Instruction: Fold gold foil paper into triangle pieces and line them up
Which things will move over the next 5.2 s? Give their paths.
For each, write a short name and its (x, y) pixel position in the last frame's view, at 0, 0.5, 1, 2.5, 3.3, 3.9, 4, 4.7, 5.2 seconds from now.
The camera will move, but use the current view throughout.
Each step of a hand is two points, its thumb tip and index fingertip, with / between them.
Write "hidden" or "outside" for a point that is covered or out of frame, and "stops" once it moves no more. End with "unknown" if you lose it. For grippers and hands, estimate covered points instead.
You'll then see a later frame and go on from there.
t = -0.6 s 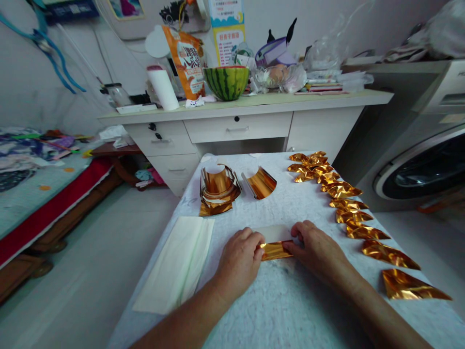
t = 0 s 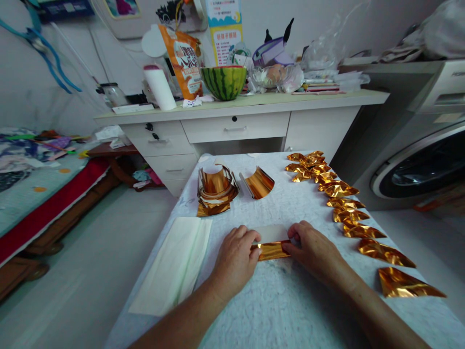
gold foil sheet with white backing: (273, 242) (273, 241) (272, 241) (270, 233) (267, 229) stops
left hand: (256, 250)/(260, 245) (256, 250)/(260, 246) (256, 250)/(259, 249) (255, 236)/(243, 218) (254, 233)/(255, 233) (255, 234)/(257, 230) (255, 234)/(257, 232) (256, 233)/(255, 232) (258, 236)/(258, 232)
right hand: (286, 243)/(290, 241) (288, 244)/(291, 244) (287, 242)/(286, 232) (284, 234)/(292, 235) (285, 232)/(285, 241) (286, 236)/(287, 245) (286, 236)/(288, 245) (286, 227)/(287, 239) (283, 226)/(285, 239)

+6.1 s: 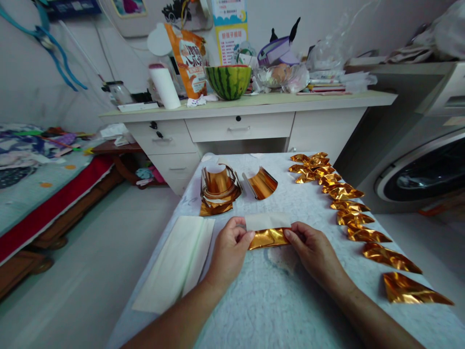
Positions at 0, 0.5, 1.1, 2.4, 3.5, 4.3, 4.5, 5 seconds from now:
left hand: (253, 232)/(250, 226) (250, 238)/(253, 228) (279, 266)/(284, 257) (273, 273)/(279, 253) (257, 274)/(258, 255) (253, 270)/(254, 259) (250, 266)/(254, 262) (256, 256)/(260, 256)
right hand: (285, 230)/(285, 241) (284, 235)/(283, 240) (283, 236)/(283, 238) (286, 236)/(281, 233) (267, 245)/(273, 242) (292, 241)/(285, 217) (298, 242)/(291, 219) (298, 255)/(282, 237)

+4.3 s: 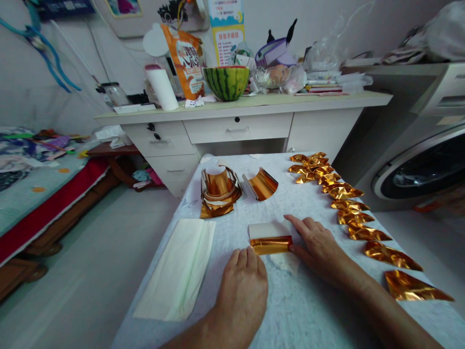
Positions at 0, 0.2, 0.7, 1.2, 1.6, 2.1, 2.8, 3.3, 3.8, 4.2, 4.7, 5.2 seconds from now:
left hand: (256, 272)/(257, 261) (253, 268)/(257, 264) (259, 258)/(263, 257) (259, 251)/(264, 249) (256, 243)/(259, 247) (251, 234)/(264, 226) (262, 248)/(265, 254) (268, 244)/(269, 245) (267, 249)/(267, 250) (262, 261)/(269, 259) (261, 258)/(267, 261) (264, 255)/(266, 258)
right hand: (294, 242)/(286, 218) (300, 243)/(292, 219) (301, 256)/(285, 238) (292, 248)/(276, 244) (287, 239)/(278, 240) (283, 246)/(282, 248) (277, 256)/(272, 260) (292, 242)/(286, 246) (297, 250)/(285, 253) (292, 260)/(282, 254) (278, 263)/(276, 263) (278, 254)/(279, 260)

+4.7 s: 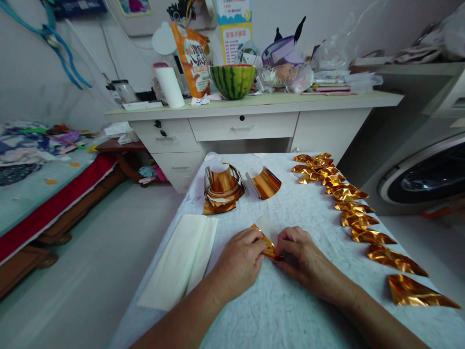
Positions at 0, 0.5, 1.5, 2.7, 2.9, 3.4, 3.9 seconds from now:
left hand: (262, 256)/(268, 259) (265, 253)/(267, 255) (265, 249)/(266, 254) (260, 251)/(263, 249) stops
right hand: (278, 261)/(277, 261) (279, 252)/(280, 259) (279, 250)/(281, 256) (280, 250)/(278, 251) (278, 249)/(278, 251) (272, 250)/(279, 243) (289, 251)/(283, 232)

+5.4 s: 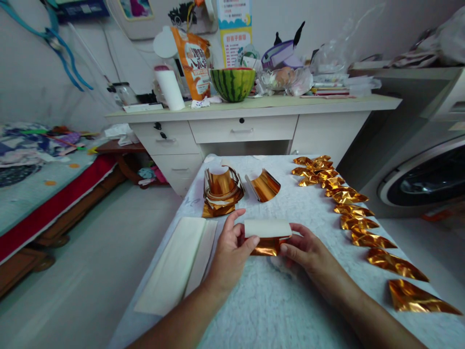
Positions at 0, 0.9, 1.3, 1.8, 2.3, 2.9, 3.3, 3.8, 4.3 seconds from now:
gold foil sheet with white backing: (267, 237) (279, 241) (276, 243) (273, 244) stops
left hand: (259, 235)/(244, 212) (265, 260)/(278, 258) (276, 269)/(276, 273) (268, 265)/(271, 268) (270, 261)/(268, 263) (264, 259)/(266, 263) (264, 257)/(265, 262) stops
right hand: (281, 243)/(281, 229) (289, 233)/(296, 233) (287, 240)/(286, 241) (287, 254)/(279, 260) (276, 261)/(277, 265) (277, 257)/(278, 261) (275, 253)/(277, 261) stops

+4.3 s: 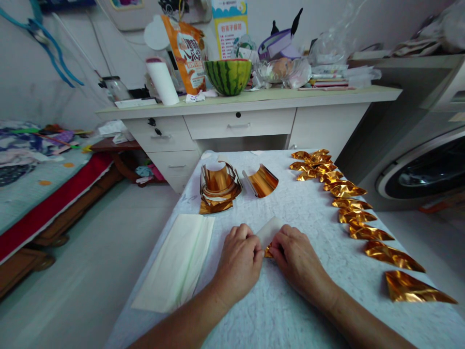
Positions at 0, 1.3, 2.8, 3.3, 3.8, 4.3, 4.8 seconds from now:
gold foil sheet with white backing: (267, 238) (270, 239) (271, 238) (271, 239) (276, 225) (270, 228) (264, 233)
left hand: (259, 252)/(260, 256) (257, 253)/(260, 252) (260, 253)/(258, 229) (265, 254)/(261, 230) (265, 239)/(257, 219) (263, 234)/(262, 232) (253, 228)/(249, 220)
right hand: (273, 246)/(274, 253) (270, 250)/(273, 248) (287, 233)/(284, 226) (284, 236)/(285, 227) (285, 235)/(279, 227) (283, 239)/(284, 218) (285, 244)/(277, 236)

